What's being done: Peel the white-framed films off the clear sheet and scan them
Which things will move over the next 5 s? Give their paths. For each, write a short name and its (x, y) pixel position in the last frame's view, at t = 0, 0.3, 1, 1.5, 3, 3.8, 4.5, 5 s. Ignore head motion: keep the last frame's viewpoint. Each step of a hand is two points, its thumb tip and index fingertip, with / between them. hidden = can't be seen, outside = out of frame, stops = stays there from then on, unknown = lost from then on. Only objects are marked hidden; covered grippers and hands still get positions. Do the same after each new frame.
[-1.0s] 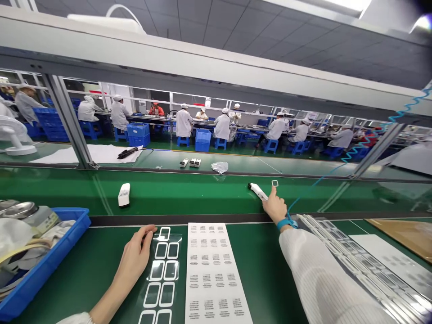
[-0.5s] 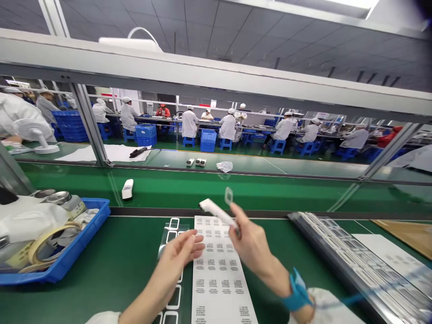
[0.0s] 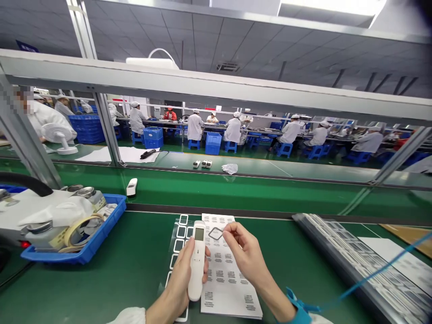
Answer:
white handheld thermometer: (197, 260) (200, 264) (201, 268) (201, 267) (197, 263) (197, 262) (197, 264) (202, 271)
white-framed screen film: (215, 233) (209, 235) (206, 241) (205, 241) (201, 241) (202, 241) (201, 241) (204, 245)
small clear printed sticker: (209, 300) (209, 300) (209, 300) (209, 300) (209, 300) (213, 292) (218, 266) (205, 245)
left hand: (195, 236)/(207, 249) (199, 240)/(209, 250) (199, 243)/(209, 251) (199, 242)/(207, 251) (210, 250)/(206, 247) (210, 252)/(206, 249) (210, 263)/(205, 248) (216, 264)/(209, 252)
right hand: (225, 232)/(225, 241) (216, 227)/(219, 237) (212, 232)/(212, 242) (213, 233)/(213, 228) (218, 286)/(216, 294) (218, 290)/(215, 300) (219, 262)/(223, 269) (208, 243)/(209, 250)

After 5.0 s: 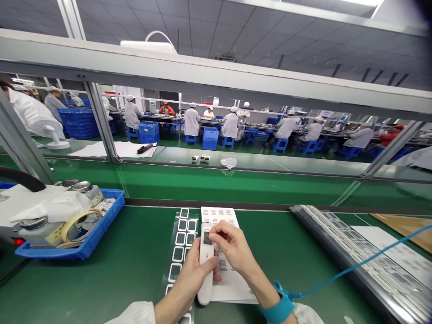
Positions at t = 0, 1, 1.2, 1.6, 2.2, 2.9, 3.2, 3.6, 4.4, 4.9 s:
white handheld thermometer: (206, 263) (209, 264) (209, 264) (210, 264) (210, 265) (213, 269) (205, 275) (211, 200) (215, 181) (215, 181)
white-framed screen film: (207, 238) (208, 239) (209, 239) (209, 239) (209, 240) (212, 243) (209, 248) (223, 203) hidden hidden
small clear printed sticker: (208, 238) (209, 239) (210, 239) (210, 239) (210, 240) (213, 243) (210, 248) (223, 203) hidden hidden
left hand: (220, 255)/(212, 244) (221, 257)/(214, 245) (221, 257)/(214, 246) (220, 254)/(213, 245) (212, 246)/(210, 241) (216, 244)/(215, 247) (210, 236)/(212, 251) (177, 209)/(177, 213) (181, 217)/(182, 212) (180, 217)/(181, 213)
right hand: (211, 235)/(213, 242) (212, 234)/(215, 241) (212, 234)/(215, 241) (213, 234)/(215, 242) (212, 234)/(215, 242) (212, 236)/(208, 230) (210, 234)/(203, 234) (222, 211)/(224, 205) (195, 205)/(194, 208) (193, 206)/(193, 210)

